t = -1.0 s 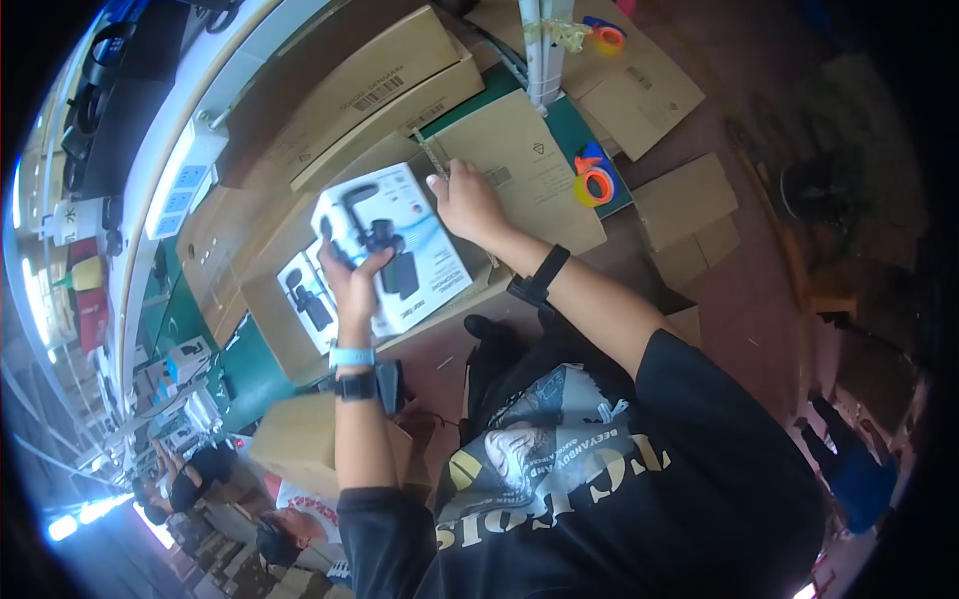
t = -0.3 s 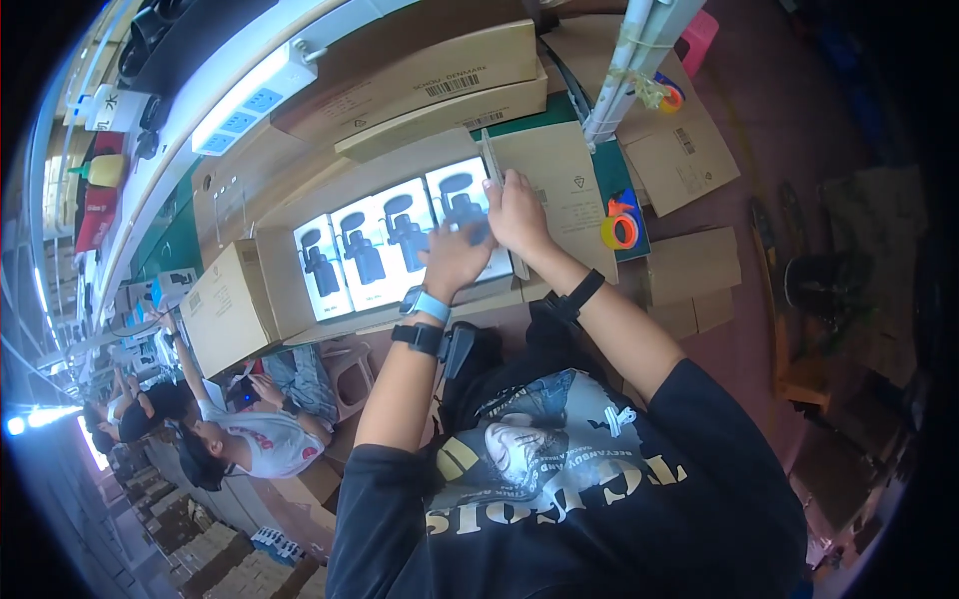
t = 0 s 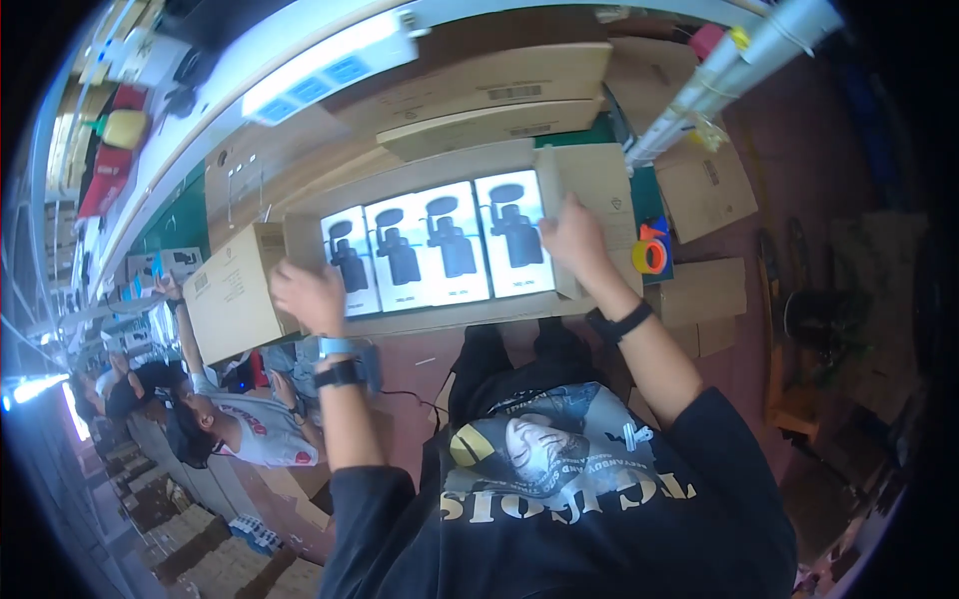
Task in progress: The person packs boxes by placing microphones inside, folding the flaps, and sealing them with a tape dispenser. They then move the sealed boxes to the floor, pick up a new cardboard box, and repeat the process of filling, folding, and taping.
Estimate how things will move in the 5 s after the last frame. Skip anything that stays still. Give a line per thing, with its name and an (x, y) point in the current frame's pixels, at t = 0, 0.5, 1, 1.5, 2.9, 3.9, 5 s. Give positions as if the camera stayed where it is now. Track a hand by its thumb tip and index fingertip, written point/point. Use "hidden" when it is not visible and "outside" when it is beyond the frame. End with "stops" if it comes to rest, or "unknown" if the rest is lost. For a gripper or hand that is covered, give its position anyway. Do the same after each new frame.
long cardboard carton: (427, 243) (421, 252) (429, 252) (439, 239) (475, 263) (440, 258) (460, 260)
orange and blue tape dispenser: (652, 252) (652, 252) (652, 252) (652, 252) (513, 183) (497, 247) (447, 267)
left hand: (329, 263)/(303, 263) (336, 288)/(332, 285) (384, 311)/(391, 274) (377, 267)/(353, 235) (398, 248)/(369, 256) (456, 242)/(469, 249) (394, 282)/(375, 253)
right hand: (548, 223)/(564, 207) (567, 243)/(584, 234) (470, 215)/(490, 208) (505, 233)/(511, 224) (510, 183)/(509, 187) (502, 256)/(489, 232) (452, 275)/(436, 249)

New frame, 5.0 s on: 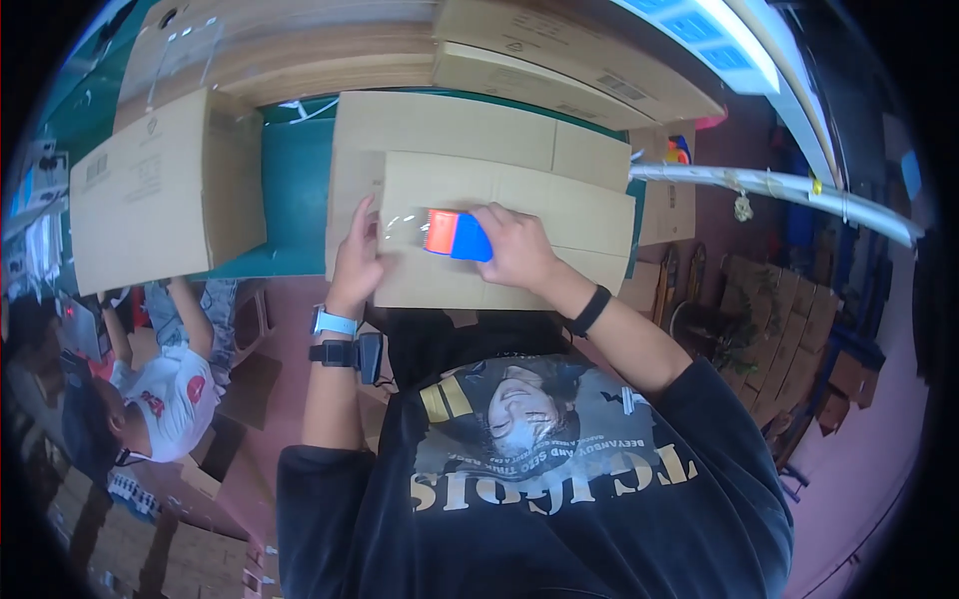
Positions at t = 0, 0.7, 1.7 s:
long cardboard carton: (502, 237) (518, 234) (550, 233)
orange and blue tape dispenser: (458, 235) (621, 249) (625, 236)
left hand: (397, 243)/(367, 197) (480, 270)/(507, 205) (554, 275)/(573, 256)
right hand: (483, 251)/(474, 216) (628, 271)/(619, 249) (628, 255)/(628, 240)

